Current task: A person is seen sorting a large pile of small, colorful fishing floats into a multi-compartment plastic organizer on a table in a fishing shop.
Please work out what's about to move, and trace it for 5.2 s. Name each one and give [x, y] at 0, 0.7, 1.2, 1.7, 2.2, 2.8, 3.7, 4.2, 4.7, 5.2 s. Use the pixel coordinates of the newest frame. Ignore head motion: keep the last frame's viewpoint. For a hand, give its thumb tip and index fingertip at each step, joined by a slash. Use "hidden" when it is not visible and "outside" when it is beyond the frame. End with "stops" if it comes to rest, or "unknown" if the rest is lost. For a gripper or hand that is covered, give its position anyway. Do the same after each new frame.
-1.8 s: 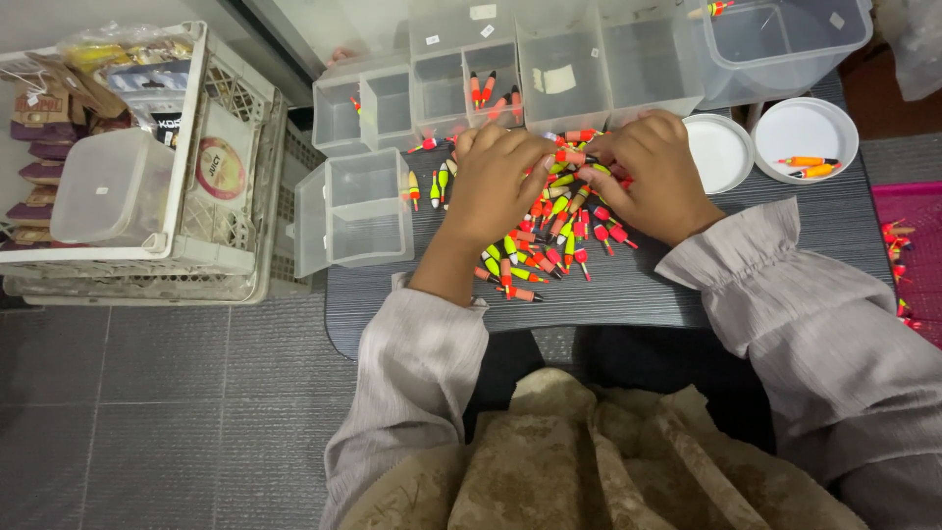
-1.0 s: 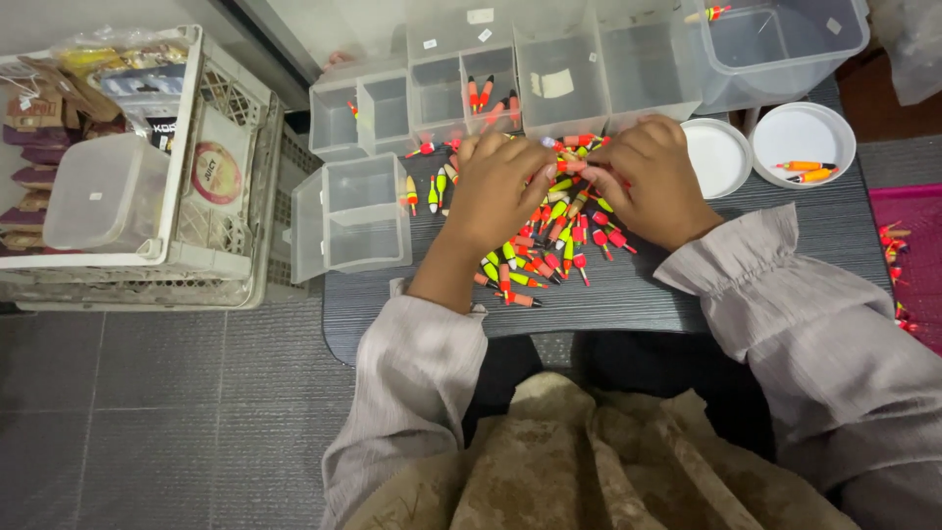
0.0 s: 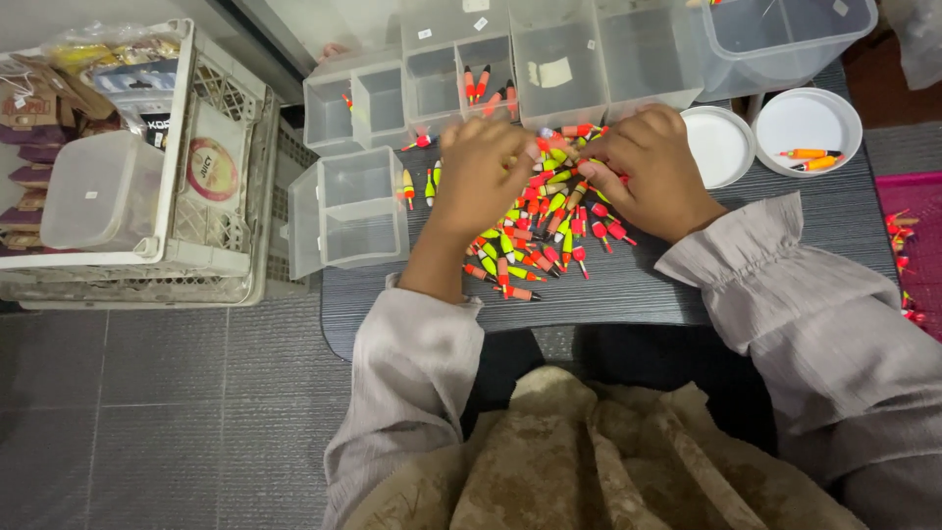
tan float with orange and yellow bands: hidden [573, 189] [564, 163] [564, 160] [565, 162] [567, 166] [568, 161] stops
left hand: [529, 150]/[530, 146] [542, 173]/[546, 152] [556, 169]/[553, 163] [560, 170]/[561, 154] [561, 166]/[558, 164] [565, 175]/[567, 154] stops
right hand: [579, 167]/[587, 155] [579, 197]/[580, 176] [577, 169]/[578, 151] [582, 166]/[584, 156] [583, 167]/[584, 167] [582, 167]/[582, 158] stops

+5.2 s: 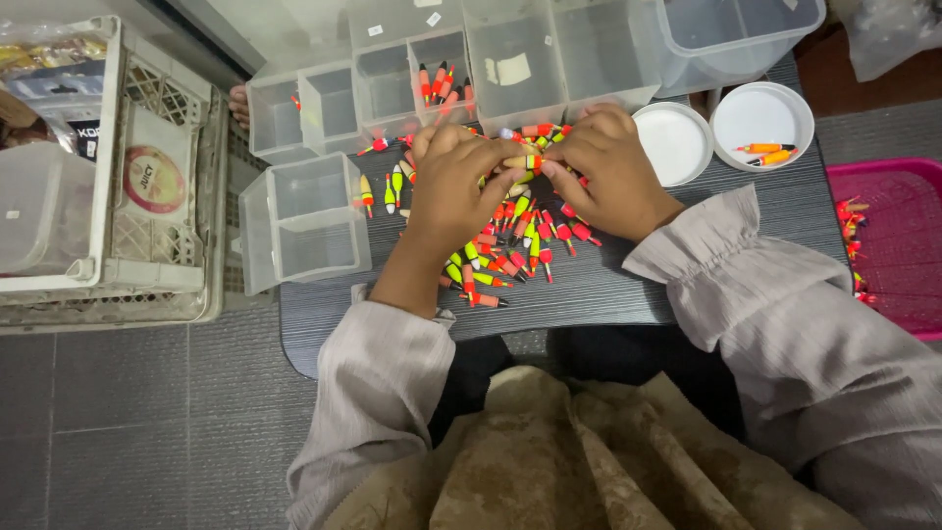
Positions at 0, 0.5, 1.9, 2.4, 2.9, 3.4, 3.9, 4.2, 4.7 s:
tan float with orange and yellow bands: [525, 162] [619, 64] outside stops
left hand: [524, 174]/[525, 152] [519, 165]/[519, 132] [517, 168]/[519, 154] [516, 171]/[520, 150] [524, 173]/[523, 155] [525, 171]/[524, 159] [525, 175]/[522, 156] [521, 177]/[520, 159] [521, 174]/[527, 156]
right hand: [543, 164]/[544, 157] [636, 89]/[629, 103] [537, 167]/[540, 158] [541, 165]/[544, 159] stops

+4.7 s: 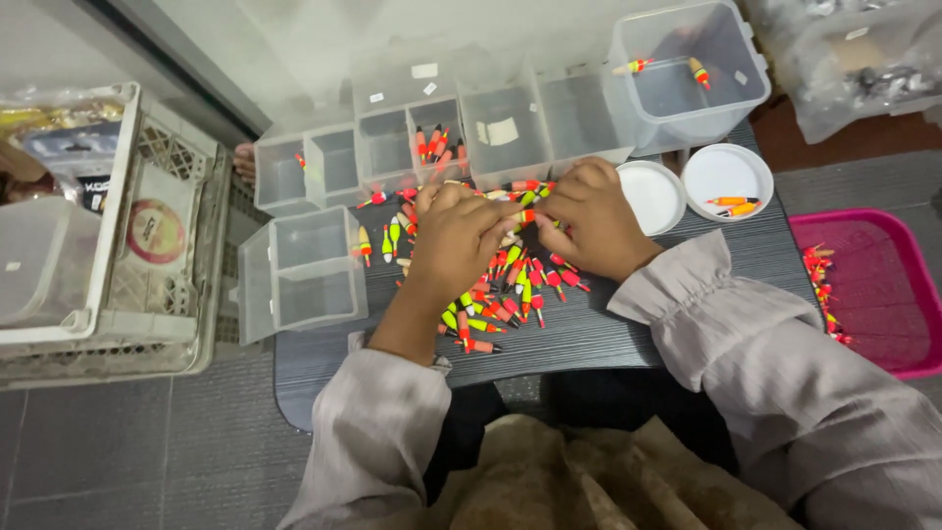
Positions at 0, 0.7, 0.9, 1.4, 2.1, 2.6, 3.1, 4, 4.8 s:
tan float with orange and yellow bands: [521, 218] [515, 220] [513, 221] [512, 219] [509, 214] [723, 51] [697, 73] [658, 106] [658, 106]
left hand: [513, 225]/[518, 209] [513, 227]/[518, 214] [516, 227]/[521, 209] [518, 226]/[522, 207] [509, 226]/[512, 206] [506, 224]/[510, 204] [505, 228]/[508, 209] [523, 230]/[526, 205] [494, 217]/[490, 198]
right hand: [535, 217]/[538, 210] [531, 219]/[536, 213] [530, 220]/[538, 216] [530, 219]/[540, 214] [535, 215]/[537, 207] [740, 76]/[742, 82] [642, 126]/[643, 112] [556, 219]/[554, 202] [563, 198]/[560, 183]

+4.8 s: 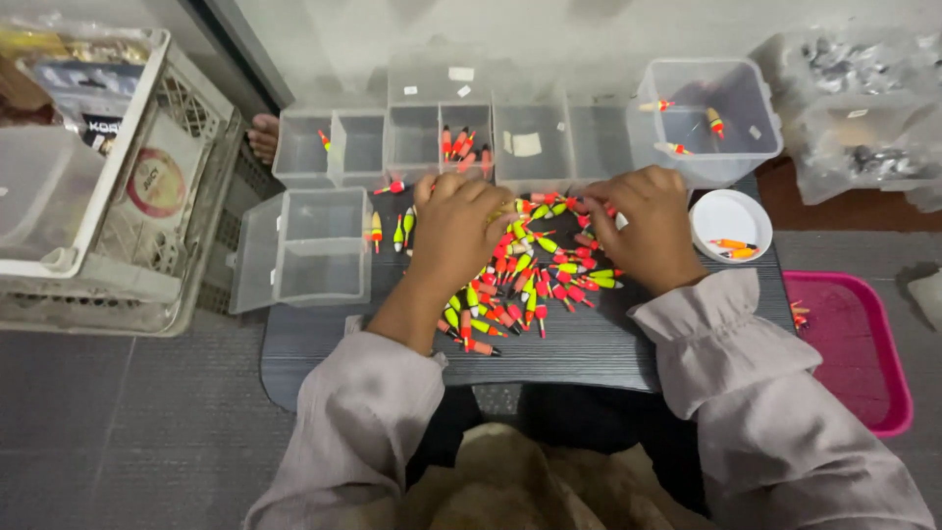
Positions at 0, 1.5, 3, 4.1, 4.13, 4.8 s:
left hand: [510, 223]/[510, 204] [528, 230]/[527, 226] [526, 223]/[531, 212] [528, 222]/[534, 211] stops
right hand: [581, 215]/[580, 201] [551, 226]/[553, 225] [549, 229]/[555, 209] [552, 224]/[559, 208] [552, 223]/[559, 207] [555, 221]/[554, 221]

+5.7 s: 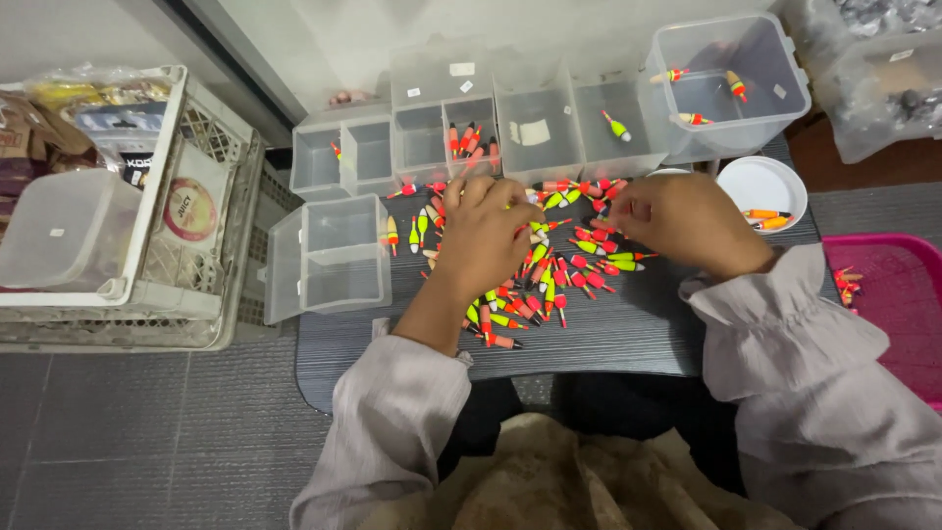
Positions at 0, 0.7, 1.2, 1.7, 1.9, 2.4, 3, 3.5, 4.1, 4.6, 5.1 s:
neon yellow float with white end: hidden [553, 228] [551, 212] [552, 212] [553, 212] [553, 211] [553, 211] [553, 211] [554, 210] [554, 210] [597, 160]
left hand: [525, 234]/[535, 221] [538, 235]/[538, 226] [535, 219]/[536, 213] [533, 218]/[536, 212] [534, 219]/[537, 213] [534, 218]/[537, 211] [535, 217]/[537, 210] [535, 216]/[537, 208] [536, 215]/[538, 209] [537, 214]/[538, 210] [533, 220]/[542, 194]
right hand: [617, 210]/[621, 201] [568, 239]/[569, 224] [559, 223]/[564, 206] [557, 224]/[567, 209] [557, 223]/[567, 207] [558, 223]/[566, 206] [558, 225]/[570, 208] [562, 221]/[570, 207] [561, 221]/[565, 198] [564, 220]/[568, 202] [595, 180]/[609, 167]

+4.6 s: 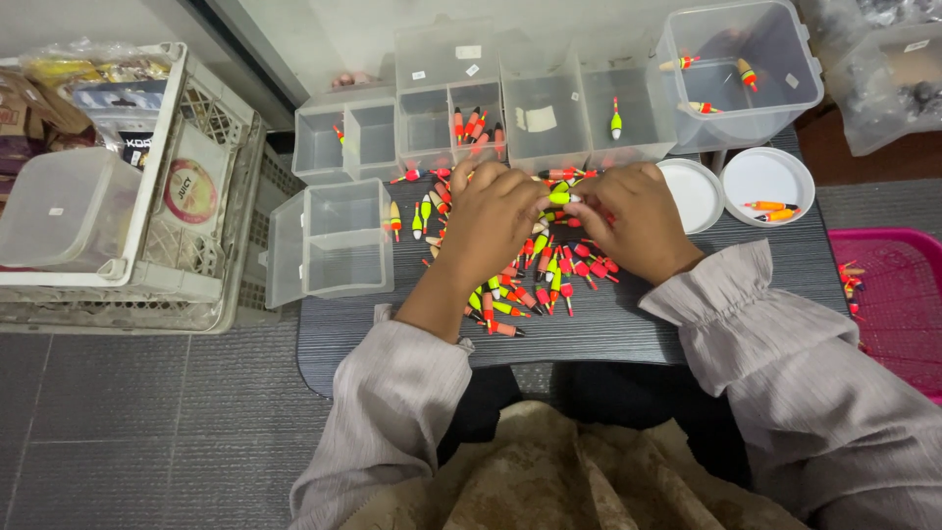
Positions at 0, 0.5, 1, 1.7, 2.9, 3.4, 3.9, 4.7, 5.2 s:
neon yellow float with white end: [561, 197] [606, 147] [615, 146] stops
neon yellow float with white end: hidden hidden [541, 213] [552, 199] stops
left hand: [544, 201]/[545, 196] [539, 207]/[550, 181] [530, 215]/[534, 205] [529, 208]/[534, 199] [536, 201]/[537, 194] stops
right hand: [571, 208]/[576, 189] [603, 167]/[618, 155] [551, 224]/[557, 203] [559, 207]/[565, 195] [563, 203]/[571, 185] [566, 197]/[571, 180] [564, 201]/[574, 187] stops

